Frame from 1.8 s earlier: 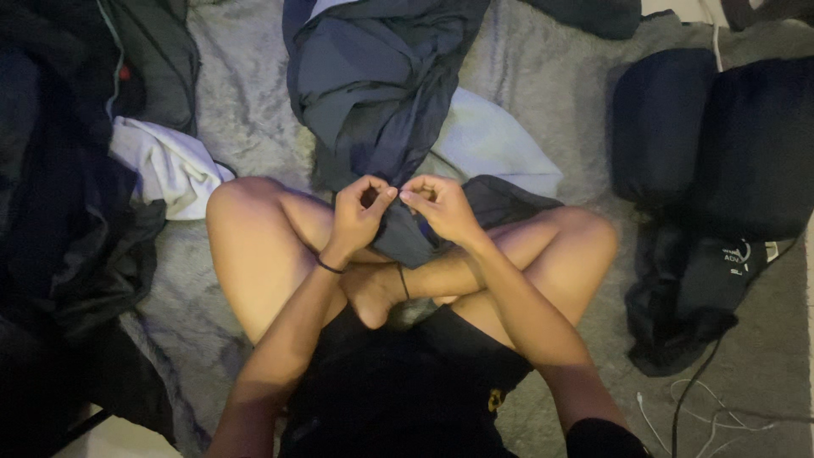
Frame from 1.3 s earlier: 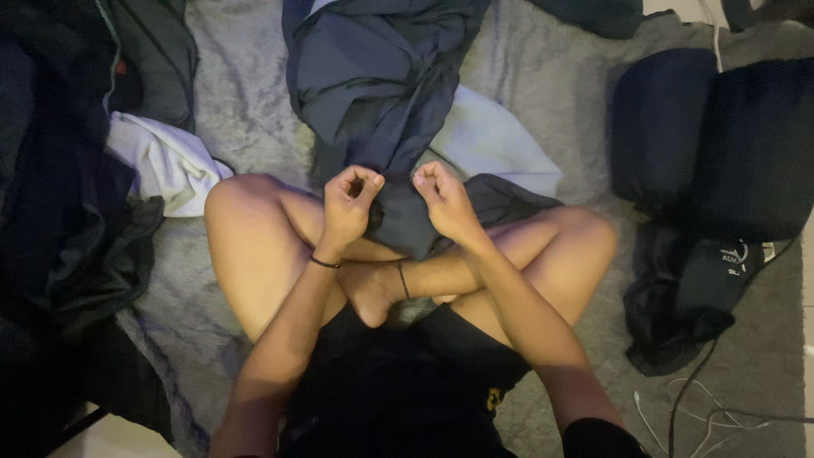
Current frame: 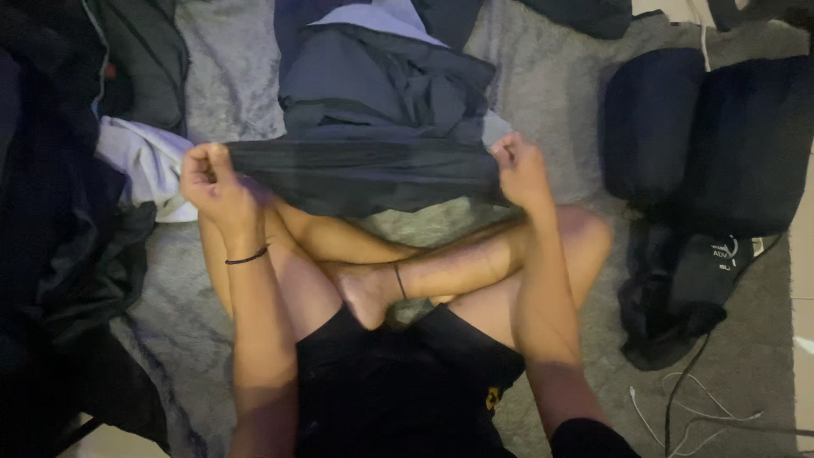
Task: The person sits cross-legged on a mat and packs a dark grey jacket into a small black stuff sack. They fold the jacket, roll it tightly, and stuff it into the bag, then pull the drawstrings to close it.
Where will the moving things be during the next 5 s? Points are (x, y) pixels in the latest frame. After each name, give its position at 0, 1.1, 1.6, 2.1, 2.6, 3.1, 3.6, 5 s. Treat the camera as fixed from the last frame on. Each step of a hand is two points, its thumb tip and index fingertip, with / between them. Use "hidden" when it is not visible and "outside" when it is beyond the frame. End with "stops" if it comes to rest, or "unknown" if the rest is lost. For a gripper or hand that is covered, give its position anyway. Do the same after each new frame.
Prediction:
dark grey jacket with light lining: (382, 114) (412, 105) (417, 83) (413, 90) (414, 93) (409, 95) (410, 87) (410, 85)
left hand: (212, 143)/(218, 153) (242, 157)/(255, 168) (436, 227)/(424, 230) (429, 184)/(424, 194) (397, 167)/(395, 180) (421, 179)/(427, 183) (404, 170)/(411, 179) (415, 209)/(419, 213)
right hand: (499, 150)/(496, 155) (647, 35)/(652, 43) (450, 183)/(457, 209) (461, 178)/(446, 182) (454, 183)/(447, 198) (449, 185)/(458, 190) (409, 199)/(419, 211) (435, 196)/(429, 203)

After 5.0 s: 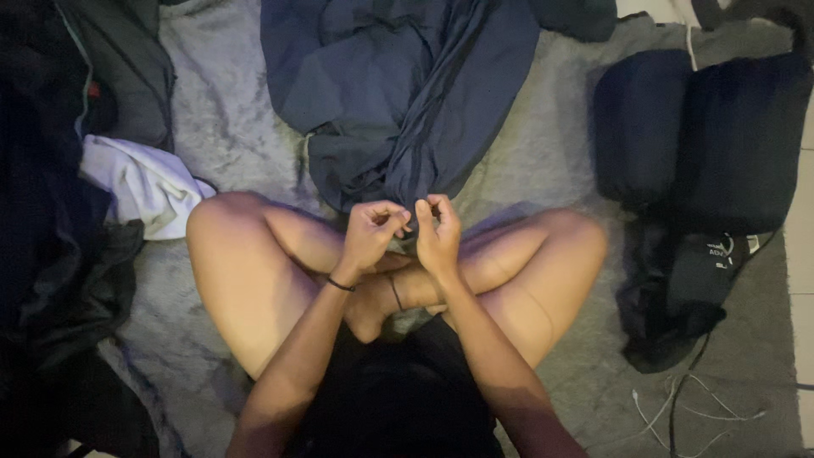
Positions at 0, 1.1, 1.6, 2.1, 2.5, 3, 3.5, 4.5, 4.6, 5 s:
dark grey jacket with light lining: (399, 97) (396, 97) (393, 115) (395, 121) (396, 125) (397, 129) (399, 127) stops
left hand: (408, 221)/(412, 225) (397, 197)/(396, 214) (395, 198)/(393, 215) (393, 197)/(393, 216) (402, 206)/(389, 212) (393, 199)/(377, 198) (402, 194)/(381, 192) (391, 188)/(384, 185) (386, 183)/(379, 181) (405, 190)/(384, 196)
right hand: (428, 207)/(422, 214) (414, 212)/(414, 223) (412, 209)/(411, 227) (413, 209)/(417, 229) (424, 206)/(422, 230) (421, 206)/(424, 230) (404, 218)/(421, 235) (429, 203)/(432, 226) (429, 204)/(432, 227) (427, 213)/(435, 228)

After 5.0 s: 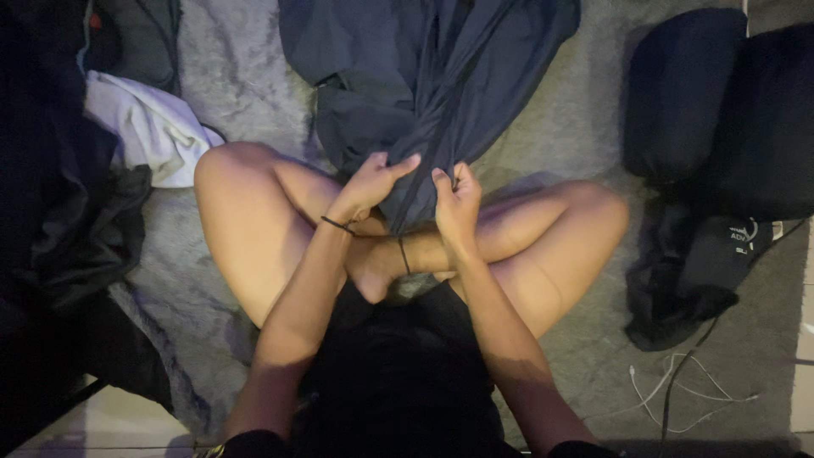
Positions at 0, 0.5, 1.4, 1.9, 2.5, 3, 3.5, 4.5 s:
dark grey jacket with light lining: (422, 79) (422, 81) (422, 84) (421, 87) (422, 87) (423, 88) (418, 96) (420, 96)
left hand: (420, 150)/(397, 157) (407, 145)/(409, 134) (423, 146)/(415, 152) (423, 151)/(428, 154) (415, 143)/(418, 154) (395, 143)/(389, 142) (406, 144)/(400, 156) (401, 138)/(401, 144)
right hand: (441, 177)/(448, 193) (436, 169)/(454, 175) (454, 163)/(453, 179) (478, 153)/(481, 166) (463, 159)/(459, 174) (458, 165)/(457, 176) (427, 178)/(434, 197) (458, 162)/(454, 187)

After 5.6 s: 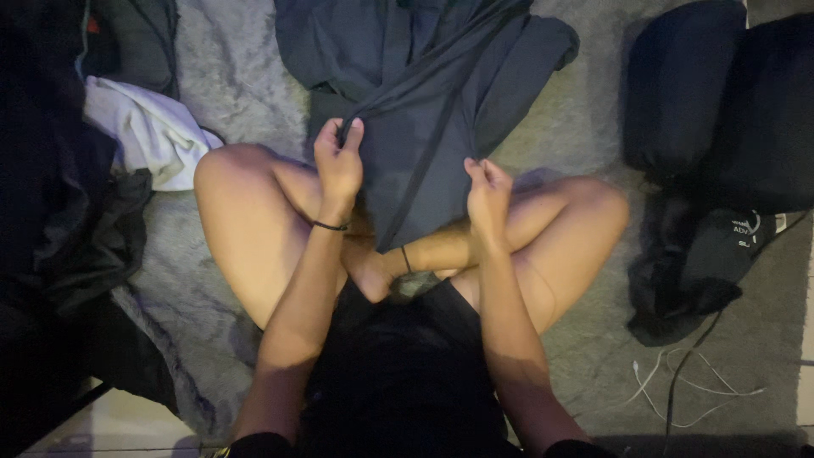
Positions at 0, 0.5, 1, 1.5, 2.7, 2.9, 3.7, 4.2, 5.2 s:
left hand: (359, 119)/(359, 132) (303, 111)/(306, 121) (276, 102)/(278, 116) (420, 126)/(366, 99) (404, 144)/(363, 136) (398, 164)/(380, 162) (385, 131)/(379, 131) (387, 128)/(378, 127) (420, 113)/(382, 99)
right hand: (471, 165)/(473, 183) (467, 175)/(484, 187) (454, 178)/(468, 180) (465, 173)/(476, 180) (473, 158)/(475, 165) (480, 158)/(485, 159) (459, 161)/(482, 162) (466, 175)/(478, 165) (464, 146)/(490, 165)

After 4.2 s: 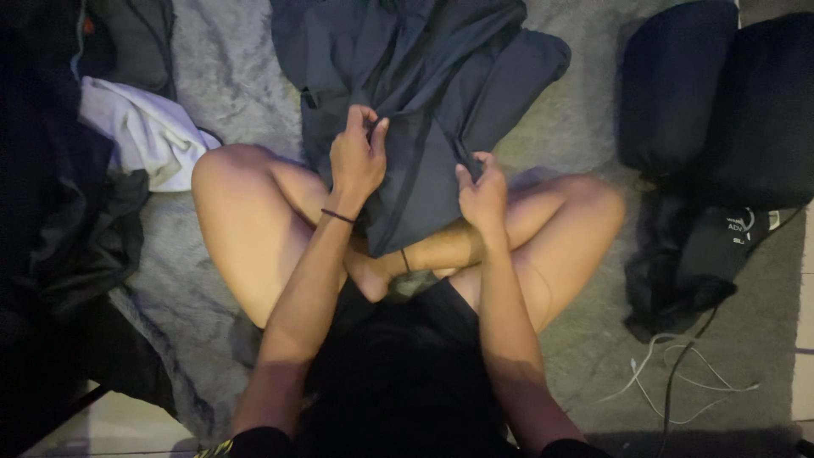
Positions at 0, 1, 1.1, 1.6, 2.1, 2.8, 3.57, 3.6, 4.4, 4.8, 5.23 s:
dark grey jacket with light lining: (412, 102) (416, 99) (418, 98) (417, 91) (413, 107) (409, 107) (409, 105) (409, 105) (401, 105) (399, 120) (400, 130)
left hand: (384, 126)/(375, 125) (417, 111)/(379, 97) (419, 116)/(388, 109) (395, 97)/(387, 101) (378, 159)/(365, 138) (398, 64)/(385, 67) (441, 80)/(439, 15) (434, 69)/(425, 29) (435, 205)/(422, 158) (428, 264)/(413, 206) (415, 290)/(426, 268)
right hand: (463, 173)/(475, 163) (461, 144)/(487, 162) (454, 149)/(480, 163) (478, 157)/(507, 158) (470, 185)/(487, 182) (472, 146)/(482, 152) (458, 189)/(460, 192) (459, 189)/(460, 193) (442, 129)/(457, 97) (431, 128)/(457, 110) (415, 132)/(431, 105)

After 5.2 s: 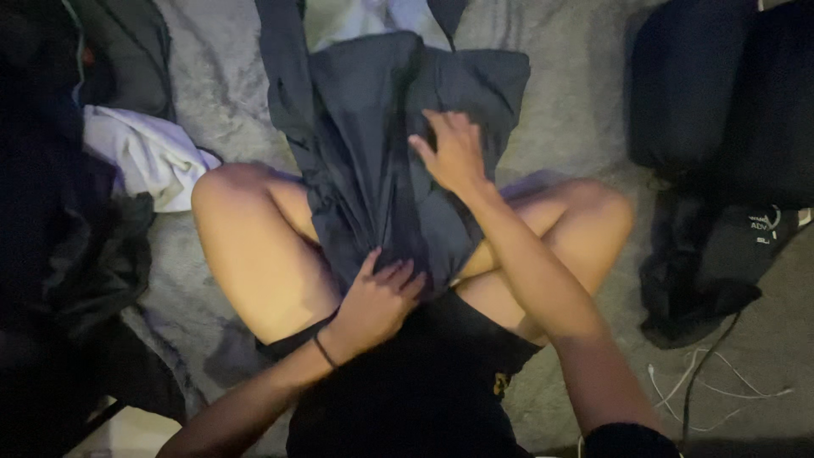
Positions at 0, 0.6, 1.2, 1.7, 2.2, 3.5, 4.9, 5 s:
dark grey jacket with light lining: (394, 146) (387, 163) (389, 166) (383, 162) (381, 164) (382, 162) (385, 142) (385, 146)
left hand: (415, 308)/(426, 284) (438, 295)/(420, 278) (392, 129)/(369, 94) (393, 118)/(377, 102) (403, 134)/(397, 132) (410, 162)/(388, 146) (431, 340)/(429, 274) (422, 306)/(414, 272)
right hand: (410, 146)/(426, 118) (412, 127)/(428, 96) (409, 118)/(426, 74) (431, 103)/(423, 104) (424, 121)/(428, 133) (452, 96)/(480, 84) (382, 160)/(399, 116) (386, 159)/(402, 117)

